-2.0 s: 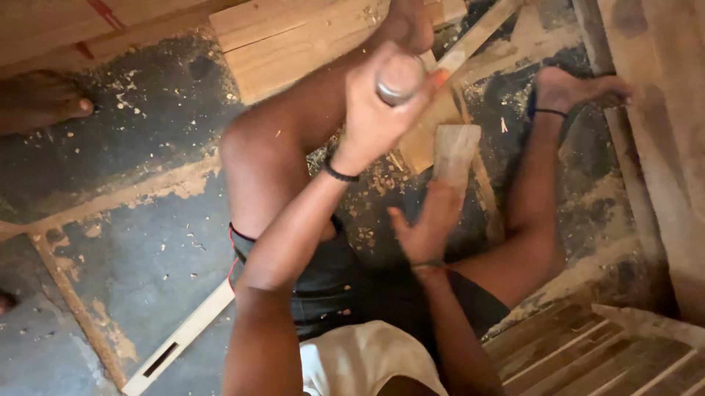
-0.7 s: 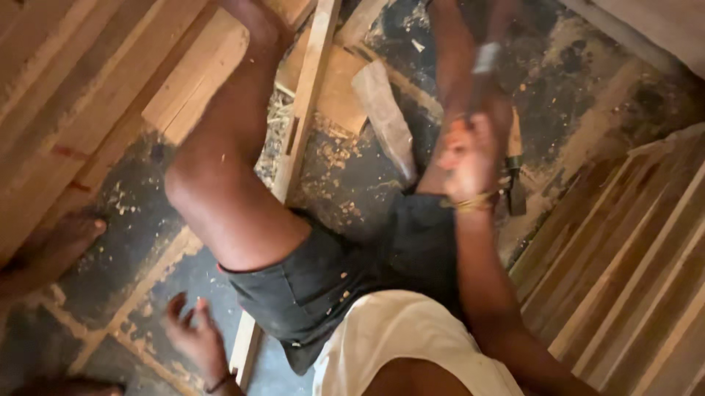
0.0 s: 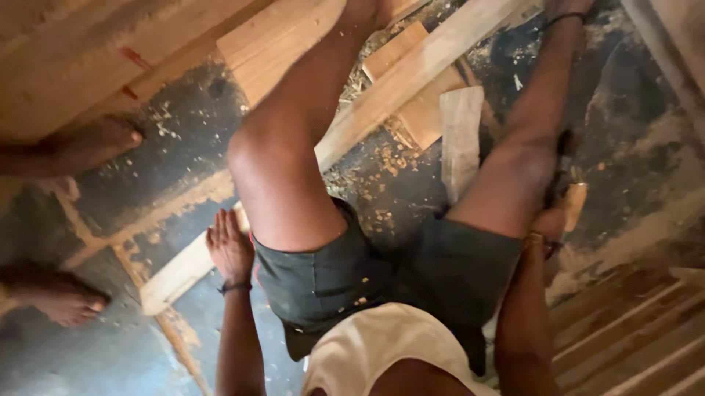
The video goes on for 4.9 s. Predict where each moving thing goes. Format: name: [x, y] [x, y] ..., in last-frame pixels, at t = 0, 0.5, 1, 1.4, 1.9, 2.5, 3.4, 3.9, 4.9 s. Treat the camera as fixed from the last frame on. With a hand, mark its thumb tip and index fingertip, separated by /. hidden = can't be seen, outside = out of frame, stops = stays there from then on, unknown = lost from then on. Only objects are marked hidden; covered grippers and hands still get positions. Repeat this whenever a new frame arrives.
wide chisel with pale wooden handle: [573, 209] hidden hidden hidden hidden [678, 191] [503, 123] [365, 96] [231, 49]
wooden club mallet: [460, 143] [460, 143] [460, 143] [460, 143] [460, 143] [460, 143] [460, 143] [460, 143] [428, 154]
long wooden rail with mortise slots: [369, 110] [367, 113] [363, 136] [364, 136] [359, 124] [365, 142] [357, 136] [308, 99] [308, 99]
left hand: [239, 234]/[227, 216] [262, 204]/[251, 191] [270, 240]/[264, 240] [257, 226]/[253, 231] [275, 229]/[272, 233] [277, 225]/[274, 230] [223, 192]/[228, 196] [214, 142]/[207, 133] [303, 78]/[290, 73]
right hand: [536, 188]/[549, 182] [548, 185]/[560, 191] [551, 203]/[558, 226] [538, 197]/[555, 208] [548, 204]/[574, 207] [678, 190]/outside [505, 157]/[525, 147] [401, 138]/[419, 121] [423, 178]/[441, 168]

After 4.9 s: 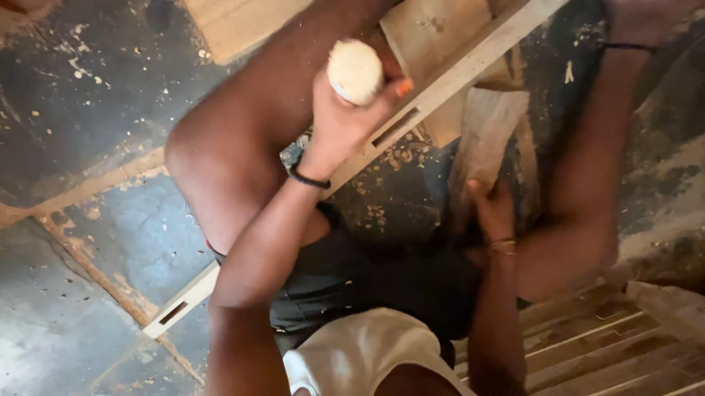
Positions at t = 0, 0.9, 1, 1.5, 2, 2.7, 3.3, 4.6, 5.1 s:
wide chisel with pale wooden handle: [355, 77] [371, 110] [371, 111] [357, 106] [375, 81] [407, 57] [378, 88] [418, 72] [407, 73]
wooden club mallet: [480, 156] [488, 179] [488, 182] [494, 194] [445, 176] [448, 183] [444, 181] [653, 239] [656, 246]
left hand: [410, 90]/[391, 77] [427, 138]/[402, 111] [426, 141]/[405, 114] [406, 134]/[387, 98] [423, 107]/[408, 79] [449, 74]/[434, 65] [418, 116]/[413, 88] [465, 93]/[449, 66] [456, 96]/[442, 72]
right hand: [470, 187]/[489, 175] [484, 194]/[458, 191] [482, 196]/[460, 192] [469, 227]/[455, 214] [449, 205]/[420, 198] [448, 214]/[414, 220] [440, 213]/[422, 218] [567, 228]/[615, 220] [566, 234]/[601, 229]

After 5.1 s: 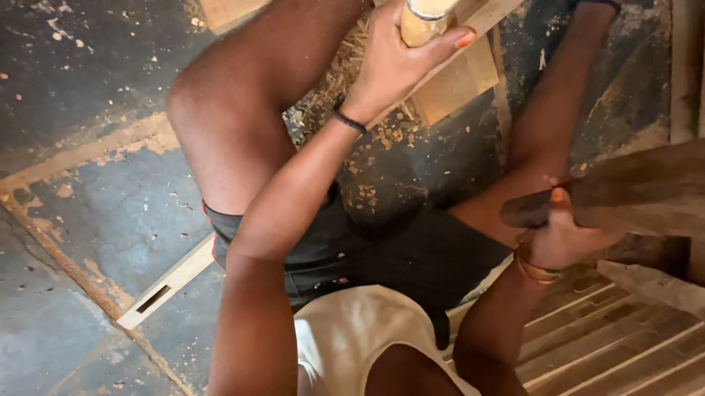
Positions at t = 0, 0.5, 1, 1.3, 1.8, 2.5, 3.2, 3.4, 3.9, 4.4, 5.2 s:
wide chisel with pale wooden handle: [423, 22] [447, 28] [453, 25] [460, 24] [470, 20] [490, 48] [492, 58] [493, 57] [493, 66] [493, 67] [484, 74]
wooden club mallet: [639, 192] [638, 189] [677, 179] [670, 181] [687, 200] outside outside [704, 245] [701, 210] [616, 74] [635, 93]
left hand: [470, 42]/[455, 21] [490, 47]/[469, 12] [495, 50]/[480, 1] [501, 53]/outside [508, 55]/outside [517, 80]/[503, 34] [508, 100]/[506, 46] [509, 95]/[509, 37] [507, 101]/[508, 45] [503, 105]/[507, 53] [504, 101]/[503, 52]
right hand: [562, 186]/[592, 180] [563, 183]/[599, 171] [631, 179]/[647, 168] [638, 156]/[681, 136] [597, 146]/[660, 93] [621, 177]/outside [623, 204]/outside [602, 198]/outside [590, 202]/[703, 161] [581, 187]/[692, 137] [560, 188]/[674, 141]

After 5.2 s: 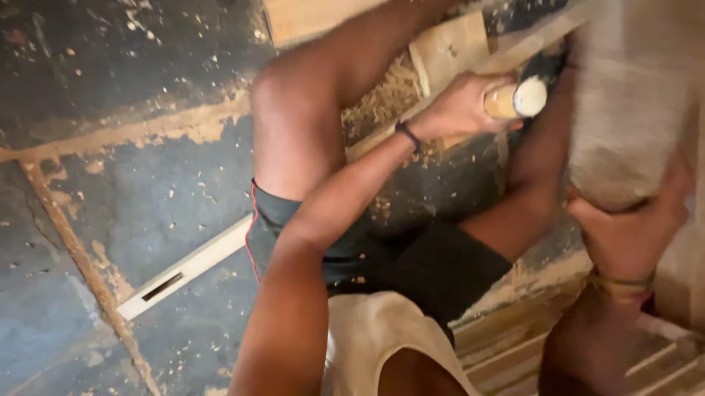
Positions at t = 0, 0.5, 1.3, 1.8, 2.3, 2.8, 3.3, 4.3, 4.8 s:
wide chisel with pale wooden handle: [503, 101] [498, 95] [496, 85] [483, 105] [482, 104] [481, 64] [447, 63] [450, 60] [453, 60]
wooden club mallet: [630, 116] [577, 109] [590, 100] [558, 106] [554, 99] [486, 122] [480, 120] [493, 105] [496, 106]
left hand: [519, 123]/[519, 86] [514, 120]/[515, 86] [506, 116]/[507, 79] [493, 126]/[503, 93] [490, 129]/[492, 101] [499, 91]/[494, 66] [497, 77]/[486, 62] [496, 69]/[475, 53] [498, 85]/[482, 67]
right hand: [570, 191]/[660, 152] [567, 188]/[656, 148] [551, 183]/[636, 148] [553, 189]/[627, 143] [537, 169]/[591, 133] [469, 157]/[501, 128] [455, 166]/[468, 149] [460, 149]/[470, 135] [461, 147]/[464, 141]

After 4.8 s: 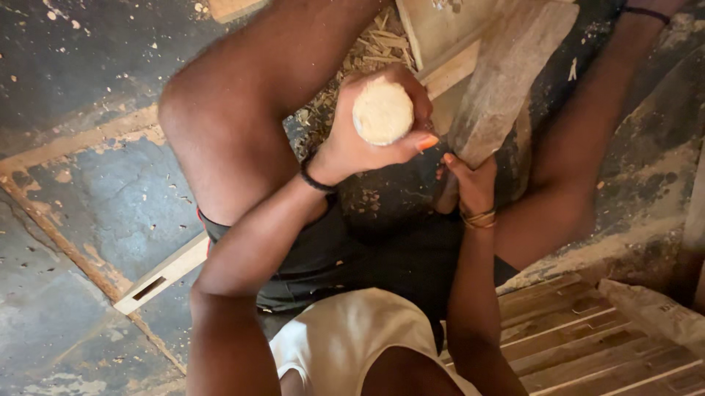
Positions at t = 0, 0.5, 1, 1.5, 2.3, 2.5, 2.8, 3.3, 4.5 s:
wide chisel with pale wooden handle: [383, 112] [408, 122] [446, 148] [445, 149] [418, 120] [422, 115] [430, 110] [438, 101] [431, 136]
wooden club mallet: [493, 105] [497, 108] [497, 83] [497, 83] [487, 110] [490, 107] [506, 114] outside [537, 157]
left hand: [439, 146]/[422, 119] [452, 147]/[431, 119] [465, 176]/[468, 129] [463, 179]/[470, 131] [456, 148]/[442, 113] [457, 147]/[450, 105] [459, 146]/[460, 97] [469, 138]/[468, 87] [463, 163]/[467, 118]
right hand: [447, 155]/[454, 146] [445, 159]/[456, 143] [439, 158]/[445, 144] [436, 159]/[444, 148] [439, 158]/[446, 152] [439, 158]/[449, 151] [453, 164]/[471, 153] [632, 214]/outside [556, 248]/[670, 227]

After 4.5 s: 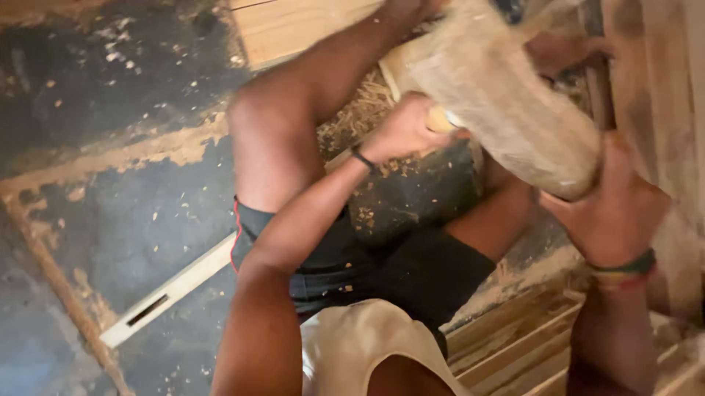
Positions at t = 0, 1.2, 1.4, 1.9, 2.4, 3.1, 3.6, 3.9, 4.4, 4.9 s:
wide chisel with pale wooden handle: [441, 119] [455, 115] [457, 108] [450, 107] [453, 116] [445, 124] [448, 176] [449, 199] [526, 156] [446, 23]
wooden club mallet: [518, 116] [548, 108] [538, 100] [539, 103] [686, 181] [510, 125] [468, 161] [463, 167] [460, 151] [442, 167]
left hand: [467, 133]/[464, 104] [475, 137]/[467, 104] [475, 136]/[466, 109] [470, 129]/[463, 94] [470, 137]/[460, 109] [461, 142]/[456, 116] [458, 183]/[456, 165] [453, 206]/[460, 190] [554, 191]/[576, 198] [476, 37]/outside
right hand: [543, 185]/[609, 131] [550, 198]/[605, 156] [543, 177]/[611, 132] [535, 180]/[594, 132] [546, 190]/[621, 145] [507, 203]/[561, 161] [448, 219]/[455, 210] [446, 218]/[451, 209] [441, 211]/[445, 202] [424, 204]/[439, 205]

